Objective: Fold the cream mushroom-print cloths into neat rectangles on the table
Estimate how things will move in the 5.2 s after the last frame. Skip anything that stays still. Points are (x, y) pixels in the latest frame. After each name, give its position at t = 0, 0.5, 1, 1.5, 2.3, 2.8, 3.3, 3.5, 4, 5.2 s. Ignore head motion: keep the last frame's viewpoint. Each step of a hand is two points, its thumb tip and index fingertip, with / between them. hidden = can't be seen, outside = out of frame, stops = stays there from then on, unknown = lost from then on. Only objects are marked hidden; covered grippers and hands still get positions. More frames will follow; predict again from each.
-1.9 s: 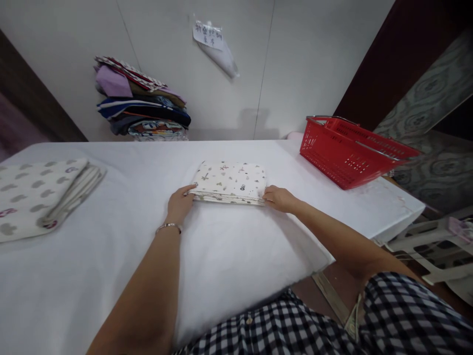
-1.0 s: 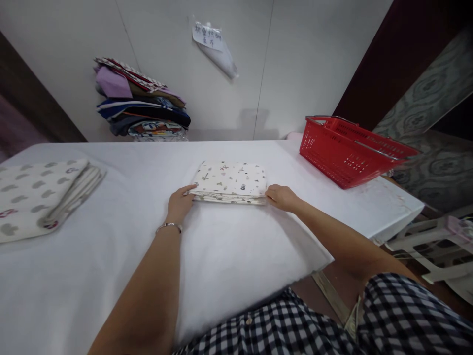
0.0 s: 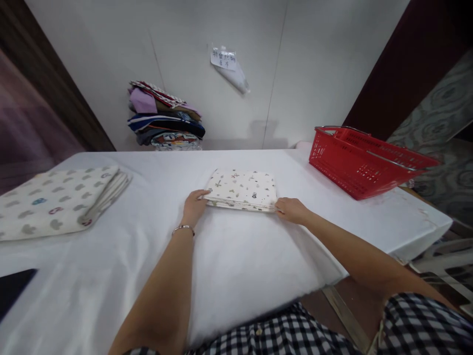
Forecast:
left hand: (206, 201)/(209, 192) (205, 205)/(210, 199) (218, 205)/(225, 203) (215, 207)/(222, 206) (219, 193)/(221, 195) (227, 192)/(223, 185) (237, 187)/(233, 180) (258, 193)/(251, 185) stops
right hand: (277, 211)/(278, 212) (278, 213)/(277, 214) (269, 211)/(270, 212) (270, 212)/(270, 216) (236, 203)/(234, 193) (240, 201)/(237, 194) (274, 185)/(274, 188) (272, 185)/(274, 190) (274, 186)/(275, 190) (273, 189)/(275, 191)

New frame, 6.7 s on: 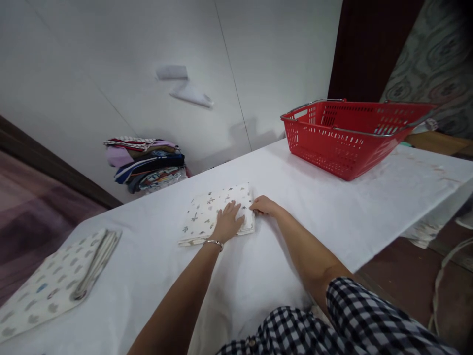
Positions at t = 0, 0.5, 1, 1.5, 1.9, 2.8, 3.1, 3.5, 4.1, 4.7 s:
left hand: (244, 218)/(242, 207) (250, 219)/(247, 207) (254, 222)/(246, 208) (255, 231)/(248, 212) (249, 229)/(248, 214) (251, 231)/(248, 214) (250, 230)/(249, 217) (251, 231)/(249, 218) (252, 234)/(250, 219) (252, 235)/(250, 221)

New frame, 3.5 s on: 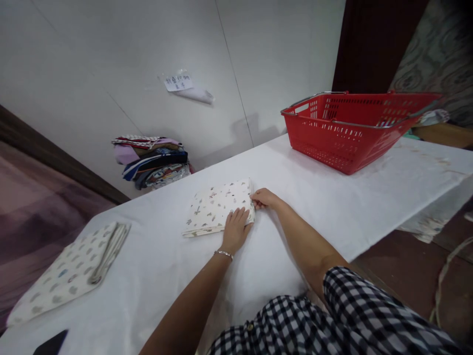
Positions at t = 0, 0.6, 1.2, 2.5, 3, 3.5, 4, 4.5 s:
left hand: (250, 223)/(249, 212) (252, 226)/(250, 213) (251, 227)/(250, 214) (190, 230)/(190, 224) (187, 225)/(184, 221) (189, 220)/(191, 224) (189, 227)/(191, 231) (197, 229)/(197, 231)
right hand: (249, 198)/(254, 200) (248, 202)/(254, 205) (247, 207)/(254, 208) (233, 231)/(231, 214) (235, 219)/(234, 207) (244, 189)/(249, 177) (241, 185)/(247, 176) (241, 181)/(245, 173)

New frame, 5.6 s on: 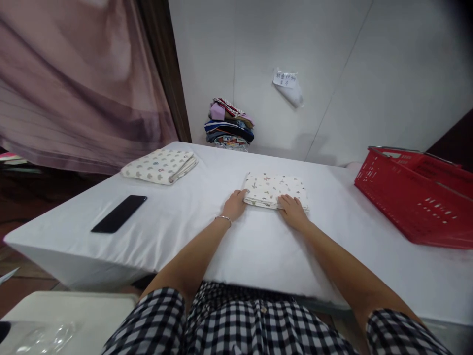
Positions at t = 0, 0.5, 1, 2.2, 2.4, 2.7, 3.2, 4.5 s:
left hand: (246, 203)/(247, 191) (244, 201)/(249, 194) (243, 201)/(247, 195) (241, 200)/(252, 195) (244, 200)/(249, 190) (247, 187)/(240, 185) (248, 189)/(240, 181) (246, 207)/(251, 201)
right hand: (283, 209)/(278, 199) (300, 212)/(295, 203) (299, 211)/(293, 204) (303, 214)/(295, 201) (305, 204)/(305, 196) (297, 199)/(300, 202) (300, 198)/(307, 194) (318, 206)/(311, 198)

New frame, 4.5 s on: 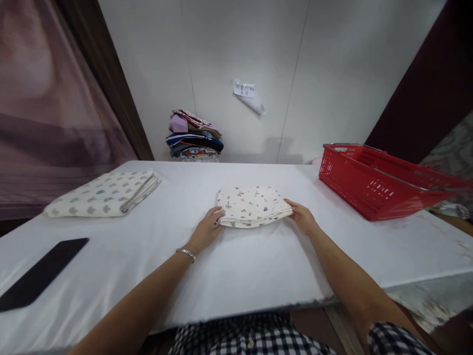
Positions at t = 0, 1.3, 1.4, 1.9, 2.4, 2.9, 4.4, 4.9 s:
folded cream cloth with small prints: (251, 206) (258, 224) (258, 225) (258, 229) (256, 227) stops
left hand: (222, 224)/(226, 216) (226, 204)/(225, 210) (225, 206)/(222, 212) (224, 209)/(223, 207) (224, 209)/(225, 207) (224, 211)/(227, 212) (225, 210)/(227, 206) (222, 206)/(222, 210)
right hand: (291, 207)/(285, 201) (272, 183)/(275, 185) unknown

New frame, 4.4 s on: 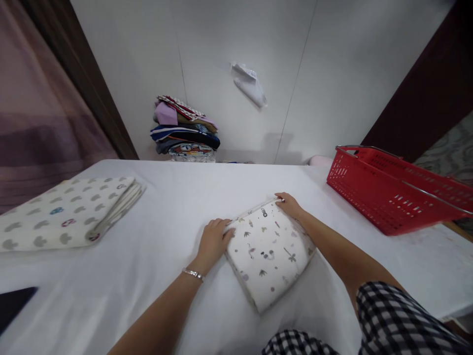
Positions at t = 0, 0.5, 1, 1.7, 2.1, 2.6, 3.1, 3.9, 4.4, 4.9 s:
folded cream cloth with small prints: (268, 249) (266, 248) (263, 248) (264, 247) (265, 246) (263, 242) (266, 241) (271, 242) (271, 244) (276, 243)
left hand: (231, 229)/(232, 223) (228, 225)/(227, 229) (226, 223)/(225, 230) (228, 222)/(229, 221) (244, 236)/(240, 222) unknown
right hand: (277, 202)/(274, 197) (277, 197)/(275, 195) (273, 198)/(271, 193) (248, 225)/(245, 210) (255, 213)/(254, 201) (264, 206)/(264, 196) (275, 214)/(275, 204) (262, 265)/(258, 242) (251, 295)/(245, 267) (246, 299)/(242, 266)

